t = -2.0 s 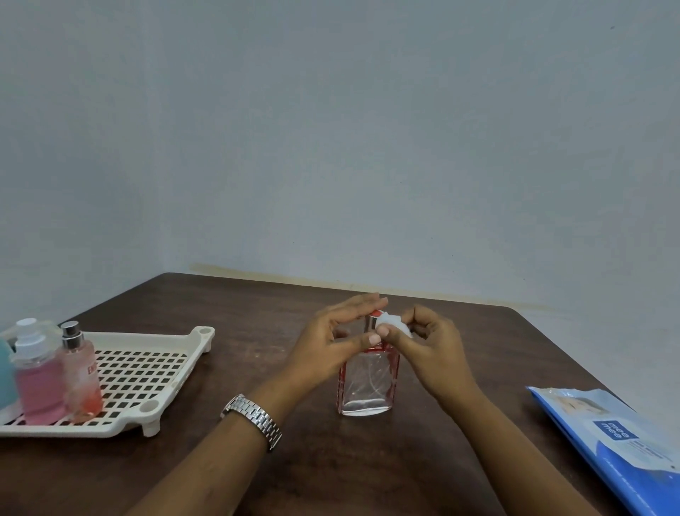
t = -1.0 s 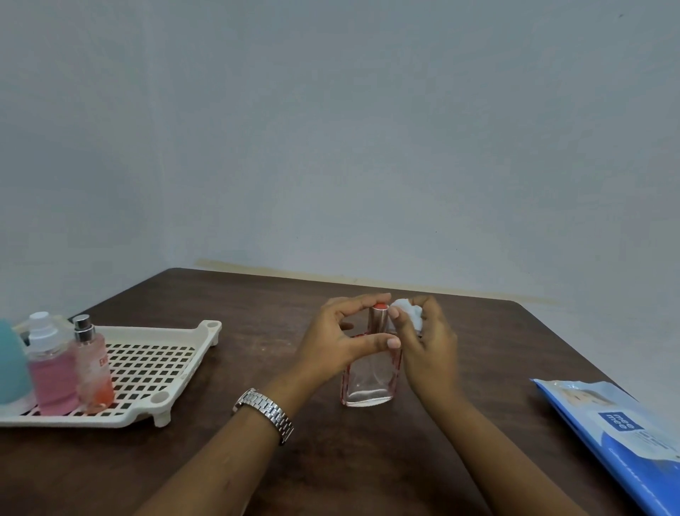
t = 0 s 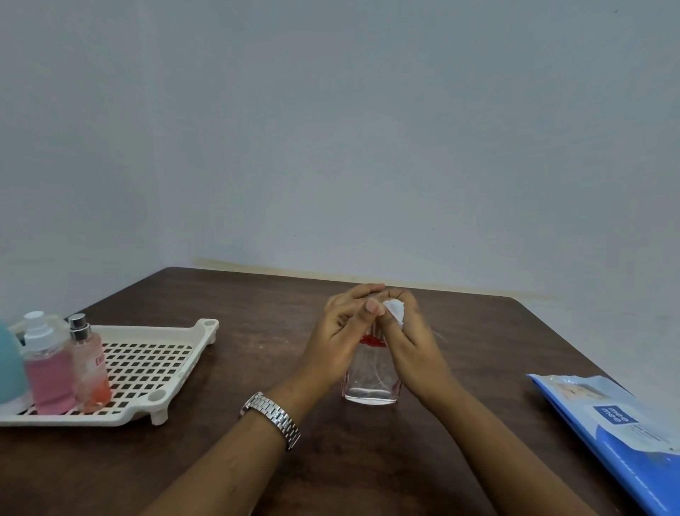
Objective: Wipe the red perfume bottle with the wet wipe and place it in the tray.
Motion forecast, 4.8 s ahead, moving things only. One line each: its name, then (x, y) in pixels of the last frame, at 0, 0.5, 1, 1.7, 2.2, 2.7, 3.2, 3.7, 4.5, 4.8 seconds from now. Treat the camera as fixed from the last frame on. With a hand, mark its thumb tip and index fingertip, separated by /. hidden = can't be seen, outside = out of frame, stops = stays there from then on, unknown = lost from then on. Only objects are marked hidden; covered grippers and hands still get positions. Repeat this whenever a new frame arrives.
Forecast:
clear red-trimmed perfume bottle: (373, 360) (366, 360) (358, 354) (352, 357) (349, 356) (330, 348) (319, 343) (320, 343) (346, 355) (344, 357)
white wet wipe: (393, 312) (411, 313) (383, 325) (374, 329) (368, 360) (340, 343) (319, 358) (323, 349) hidden hidden
left hand: (376, 294)/(396, 290) (379, 309)/(382, 292) (366, 305)/(375, 297) (371, 304)/(374, 295) (370, 304)/(364, 299) (335, 293)/(325, 291) (315, 293)/(311, 293) (319, 300)/(313, 302) (343, 304)/(335, 296) (351, 307)/(344, 295)
right hand: (372, 299)/(368, 301) (401, 298)/(408, 299) (370, 319)/(369, 285) (369, 327)/(363, 290) (366, 333)/(351, 318) (327, 345)/(349, 307) (292, 365)/(327, 309) (299, 346)/(326, 300) (345, 338)/(364, 312) (343, 332)/(361, 302)

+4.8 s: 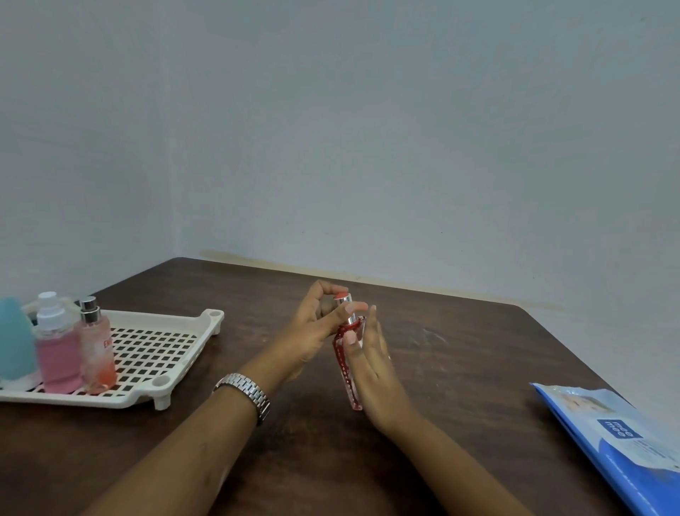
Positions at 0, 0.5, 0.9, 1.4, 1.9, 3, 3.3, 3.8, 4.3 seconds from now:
clear red-trimmed perfume bottle: (347, 354) (344, 351) (334, 346) (368, 354) (375, 355) (355, 338) stops
white wet wipe: hidden hidden (337, 361) hidden hidden (391, 346) (390, 351) (373, 351) (391, 361)
left hand: (356, 304)/(350, 293) (344, 313)/(346, 309) (343, 313)/(346, 310) (373, 321)/(373, 319) (374, 327)/(376, 291) (354, 343)/(343, 313) (348, 342)/(335, 318) stops
right hand: (348, 329)/(367, 300) (347, 340)/(360, 317) (317, 361)/(345, 306) (375, 317)/(369, 288) (389, 318)/(362, 320) (382, 319)/(387, 315) (385, 317)/(383, 315) (376, 323)/(371, 312) (396, 336)/(392, 331)

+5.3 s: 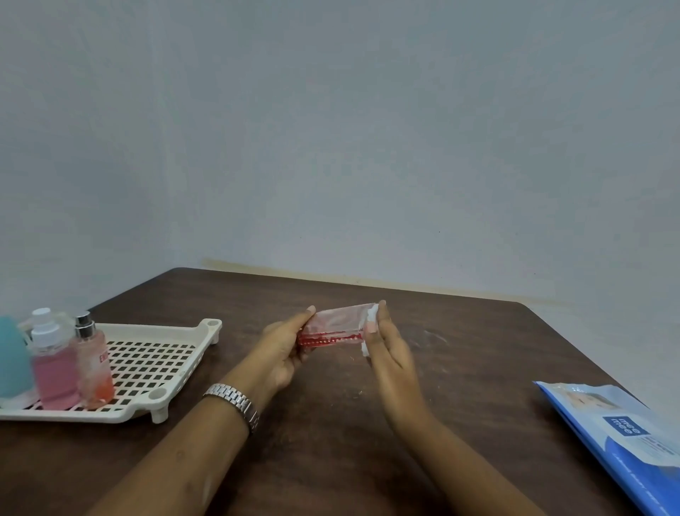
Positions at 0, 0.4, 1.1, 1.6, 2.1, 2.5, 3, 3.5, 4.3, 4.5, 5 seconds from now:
clear red-trimmed perfume bottle: (329, 327) (319, 338) (316, 342) (317, 330) (339, 307) (361, 319) (340, 331) (341, 335) (329, 328) (328, 329) (331, 340)
white wet wipe: (370, 325) (340, 329) (334, 341) (321, 347) (378, 328) (395, 336) (378, 358) (371, 360) (361, 346) (346, 342) (361, 352)
left hand: (317, 310)/(317, 324) (325, 317)/(333, 352) (325, 316)/(324, 349) (313, 304)/(322, 333) (301, 273)/(317, 295) (354, 300)/(334, 301) (344, 282)/(345, 288) (334, 292)/(350, 291) (318, 288)/(328, 282) (322, 288)/(334, 285) (316, 287)/(333, 292)
right hand: (363, 325)/(373, 299) (353, 335)/(347, 288) (345, 336)/(338, 329) (328, 345)/(320, 341) (340, 333)/(374, 273) (385, 317)/(370, 320) (372, 320)/(348, 342) (376, 323)/(376, 310) (362, 329)/(356, 302) (351, 322)/(346, 294) (363, 342)/(354, 317)

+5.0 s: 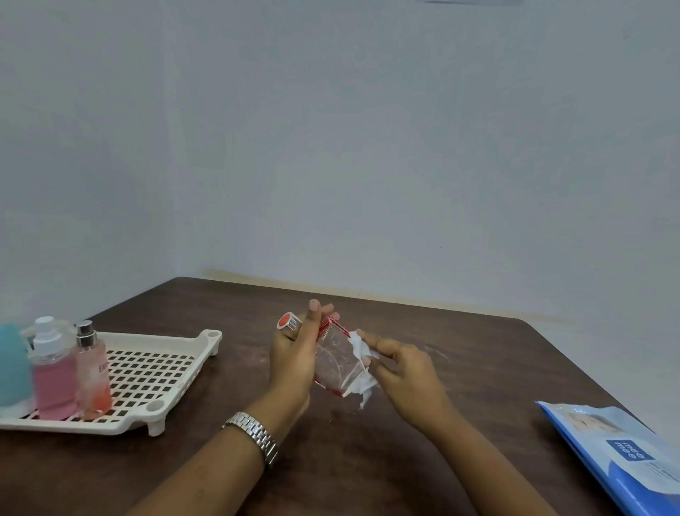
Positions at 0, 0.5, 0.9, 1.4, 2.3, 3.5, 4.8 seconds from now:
clear red-trimmed perfume bottle: (331, 354) (328, 360) (323, 367) (323, 363) (343, 381) (345, 381) (328, 372)
white wet wipe: (361, 367) (395, 352) (381, 358) (381, 378) (342, 347) (358, 354) (328, 398)
left hand: (317, 301)/(334, 306) (307, 293)/(328, 321) (313, 299)/(318, 325) (321, 299)/(332, 318) (320, 312)/(355, 332) (317, 312)/(351, 335) (297, 308)/(325, 328)
right hand: (363, 357)/(354, 332) (408, 347)/(392, 339) (389, 352)/(378, 343) (392, 361)/(370, 364) (343, 354)/(337, 334) (358, 356)/(347, 341) (320, 395)/(307, 386)

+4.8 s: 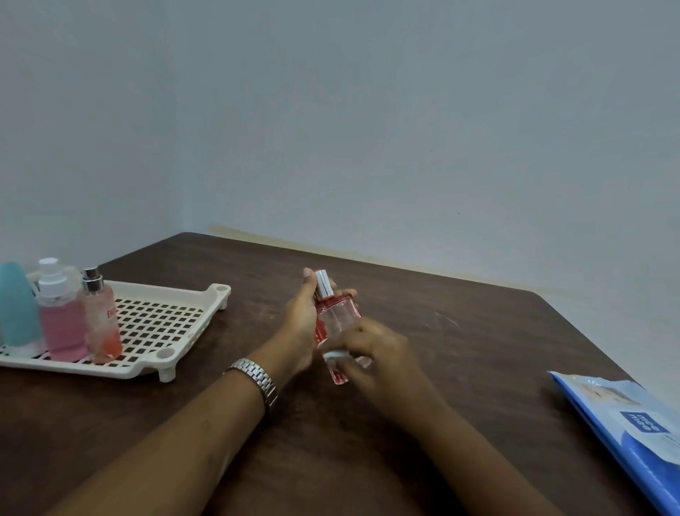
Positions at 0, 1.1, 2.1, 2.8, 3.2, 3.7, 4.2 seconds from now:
clear red-trimmed perfume bottle: (339, 331) (328, 329) (310, 302) (309, 303) (326, 309) (316, 306) (309, 302)
white wet wipe: (340, 356) (373, 359) (339, 349) (342, 351) (372, 334) (351, 350) (345, 351)
left hand: (310, 266)/(338, 288) (294, 269)/(318, 289) (261, 266)/(279, 275) (259, 263)/(279, 273) (281, 265)/(300, 278) (270, 263)/(290, 272) (261, 259)/(282, 269)
right hand: (332, 352)/(319, 343) (364, 342)/(362, 336) (336, 335)/(337, 324) (337, 338)/(340, 329) (370, 321)/(373, 313) (344, 336)/(347, 328) (339, 338)/(341, 329)

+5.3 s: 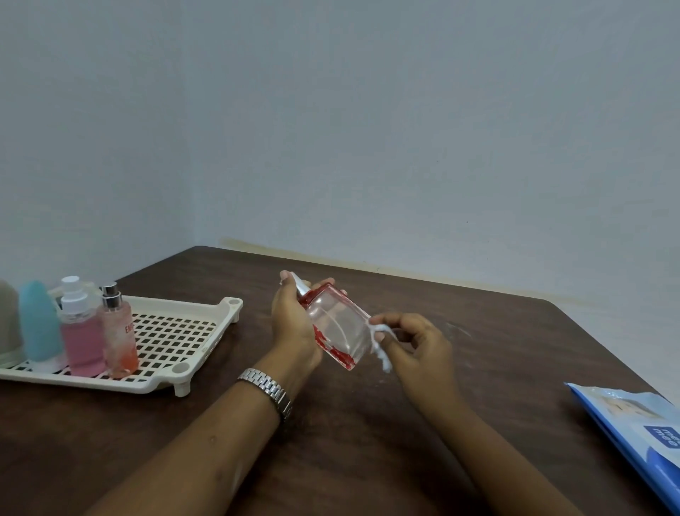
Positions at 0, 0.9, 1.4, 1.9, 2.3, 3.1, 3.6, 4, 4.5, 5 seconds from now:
clear red-trimmed perfume bottle: (334, 322) (368, 358) (370, 356) (371, 359) (358, 349) (360, 342) (362, 342) (368, 344) stops
white wet wipe: (381, 345) (399, 324) (406, 321) (409, 331) (395, 331) (390, 326) (387, 325) (400, 327) (398, 338) (393, 328)
left hand: (287, 267)/(316, 281) (367, 283)/(384, 303) (376, 285)/(399, 297) (394, 305)/(387, 297) (385, 297)/(362, 294) (369, 287)/(368, 286) (371, 290)/(384, 289) (380, 298)/(388, 292) (379, 298)/(380, 296) (401, 320)/(392, 298)
right hand: (377, 332)/(371, 323) (388, 322)/(376, 314) (390, 314)/(394, 306) (391, 320)/(393, 320) (362, 344)/(371, 318) (381, 334)/(374, 325) (382, 333)/(369, 322) (389, 327)/(384, 311) (381, 331)/(372, 321) (377, 327)/(384, 296)

